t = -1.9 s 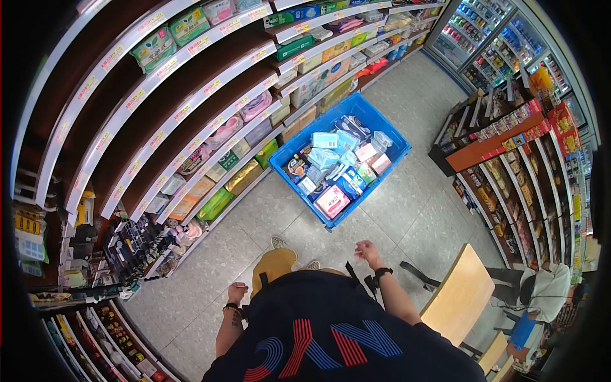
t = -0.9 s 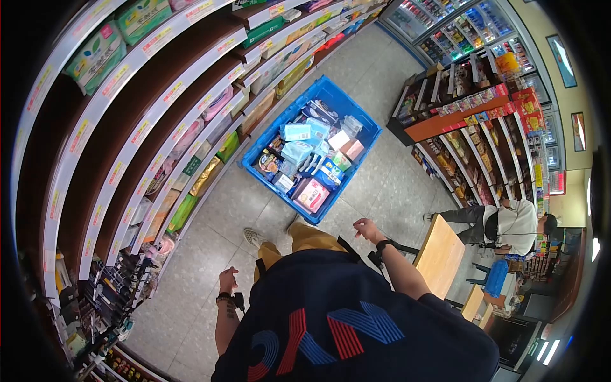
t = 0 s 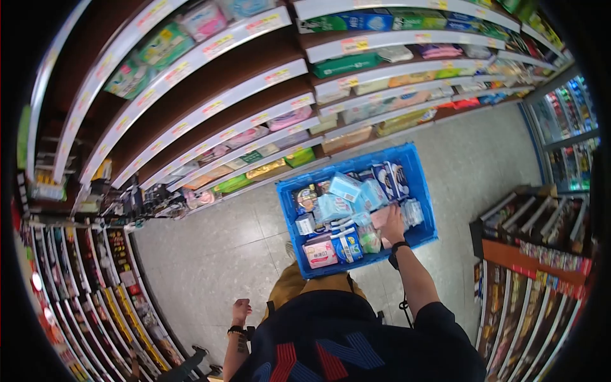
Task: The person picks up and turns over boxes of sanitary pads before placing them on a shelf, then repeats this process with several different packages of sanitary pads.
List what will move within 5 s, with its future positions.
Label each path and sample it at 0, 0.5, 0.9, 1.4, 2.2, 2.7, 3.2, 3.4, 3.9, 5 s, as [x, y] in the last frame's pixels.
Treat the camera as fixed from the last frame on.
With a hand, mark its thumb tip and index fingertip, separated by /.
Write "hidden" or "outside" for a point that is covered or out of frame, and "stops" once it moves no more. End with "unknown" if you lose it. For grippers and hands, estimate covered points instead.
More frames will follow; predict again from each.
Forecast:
pink sanitary pad box: [381, 218] [365, 226] [292, 263] [259, 291] [253, 266] [254, 295] [250, 298] [244, 307] [247, 312] [250, 302]
pink sanitary pad box: [387, 242] [387, 242] [387, 242] [388, 235] [379, 238] [293, 288] [269, 306] [262, 309] [258, 305] [244, 283]
left hand: [247, 299]/[248, 301] [270, 271]/[265, 260] [294, 279]/[285, 252] [262, 290]/[249, 287] [253, 270]/[241, 255] [261, 311]/[245, 283] [255, 314]/[235, 280] [241, 317]/[227, 279] [229, 309]/[233, 284] [240, 294]/[233, 269]
right hand: [384, 226]/[390, 205] [364, 237]/[375, 219] [312, 274]/[309, 248] [380, 242]/[391, 226] [387, 226]/[383, 223] [303, 283]/[295, 264] [281, 320]/[283, 285] [274, 313]/[277, 279] [273, 301]/[264, 275] [258, 305]/[258, 259]

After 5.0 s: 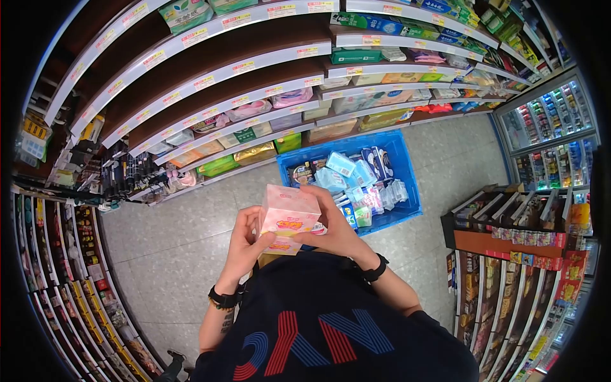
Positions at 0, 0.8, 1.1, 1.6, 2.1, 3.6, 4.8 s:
pink sanitary pad box: [282, 245] [287, 245] [287, 249] [288, 252] [290, 253] [297, 274] [298, 276]
pink sanitary pad box: [290, 211] [294, 209] [292, 213] [289, 217] [289, 217] [290, 245] [288, 246]
left hand: [274, 234]/[264, 209] [268, 226]/[267, 205] [268, 229]/[266, 215] [267, 234]/[264, 222] [268, 239]/[264, 222] [280, 264]/[272, 233] [277, 268]/[269, 232]
right hand: [297, 242]/[301, 189] [305, 239]/[305, 186] [305, 242]/[304, 191] [307, 243]/[304, 194] [309, 241]/[305, 195] [311, 259]/[299, 228] [311, 264]/[299, 228]

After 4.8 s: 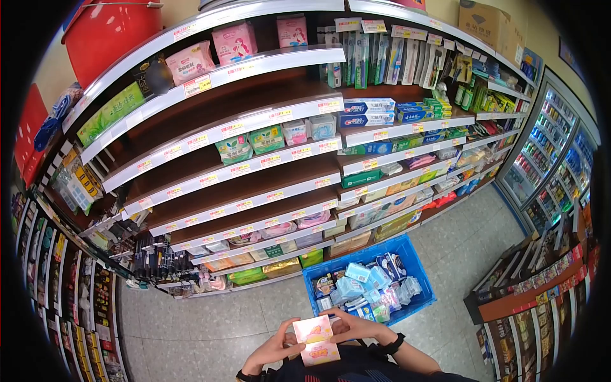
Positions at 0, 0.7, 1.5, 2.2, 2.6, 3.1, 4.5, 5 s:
pink sanitary pad box: [321, 352] [319, 353] [317, 344] [323, 334] [326, 330] [334, 337] [302, 342] [289, 354]
pink sanitary pad box: [313, 329] [313, 330] [310, 316] [309, 307] [305, 306] [309, 312] [276, 316] [269, 317]
left hand: [304, 346]/[298, 320] [303, 347]/[298, 323] [301, 337]/[292, 302] [293, 324]/[290, 297] [291, 322]/[292, 295] [304, 338]/[295, 299] [279, 344]/[261, 298] [259, 333]/[283, 305]
right hand: [332, 341]/[321, 317] [332, 342]/[322, 317] [330, 332]/[320, 295] [334, 314]/[319, 297] [342, 310]/[327, 313] [344, 316]/[327, 317] [313, 362]/[315, 299] [306, 373]/[300, 319]

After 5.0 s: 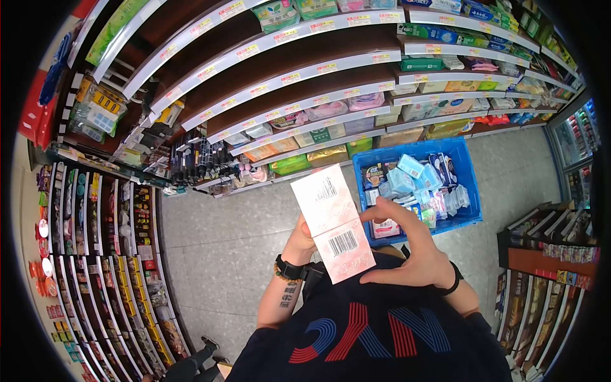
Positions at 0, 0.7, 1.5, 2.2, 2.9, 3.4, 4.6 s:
pink sanitary pad box: [345, 251] [338, 249] [301, 230] [311, 190] [312, 112] [302, 103] [293, 94]
pink sanitary pad box: [325, 199] [325, 196] [296, 195] [313, 159] [379, 3] outside outside
left hand: [308, 221]/[337, 188] [303, 218]/[331, 176] [297, 217]/[283, 175] [303, 177]/[293, 141] [300, 118]/[297, 88] [292, 109]/[292, 81] [284, 102]/[285, 77]
right hand: [367, 281]/[373, 199] [354, 278]/[369, 199] [309, 220]/[321, 186] [326, 181]/[329, 159] [387, 27]/[394, 6] outside outside

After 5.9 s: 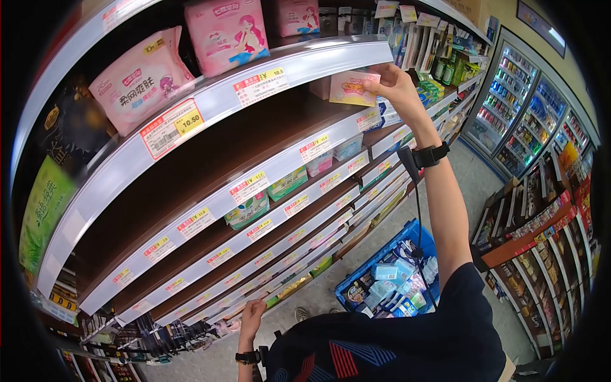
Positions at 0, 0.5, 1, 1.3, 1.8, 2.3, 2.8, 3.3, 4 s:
left hand: [262, 304]/[262, 302] [250, 319]/[250, 319] [250, 316]/[250, 316] [248, 316]/[248, 317] [244, 315]/[246, 316] [245, 315]/[245, 317] [245, 313]/[245, 313] [247, 314]/[247, 315] [248, 317]/[248, 318]
right hand: [365, 83]/[368, 70] [365, 82]/[363, 70] [339, 89]/[359, 63] [340, 86]/[365, 57] [332, 82]/[347, 58] [310, 79]/[316, 61] [316, 87]/[322, 70] [313, 75]/[320, 61] [323, 69]/[329, 57]

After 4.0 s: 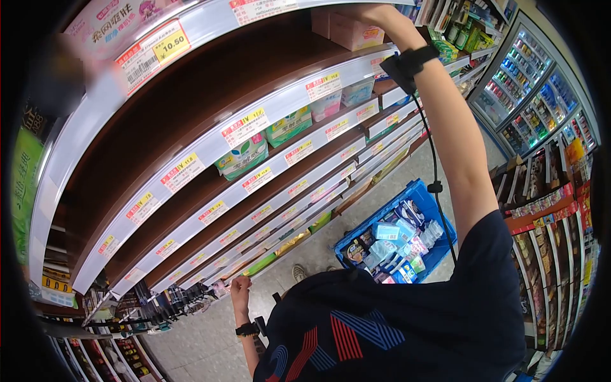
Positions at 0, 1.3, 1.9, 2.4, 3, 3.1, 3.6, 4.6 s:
left hand: [245, 278]/[246, 278] [268, 345]/[268, 345] [279, 379]/[277, 379] [273, 361]/[274, 360] [279, 371]/[277, 370] [278, 367]/[276, 366] [271, 356]/[270, 360] [278, 363]/[282, 367]
right hand: [333, 8]/outside [464, 379]/outside outside/[333, 379] [373, 333]/[375, 334] [374, 313]/[378, 305] [372, 316]/[376, 306] [381, 317]/[378, 312] [378, 324]/[381, 324]

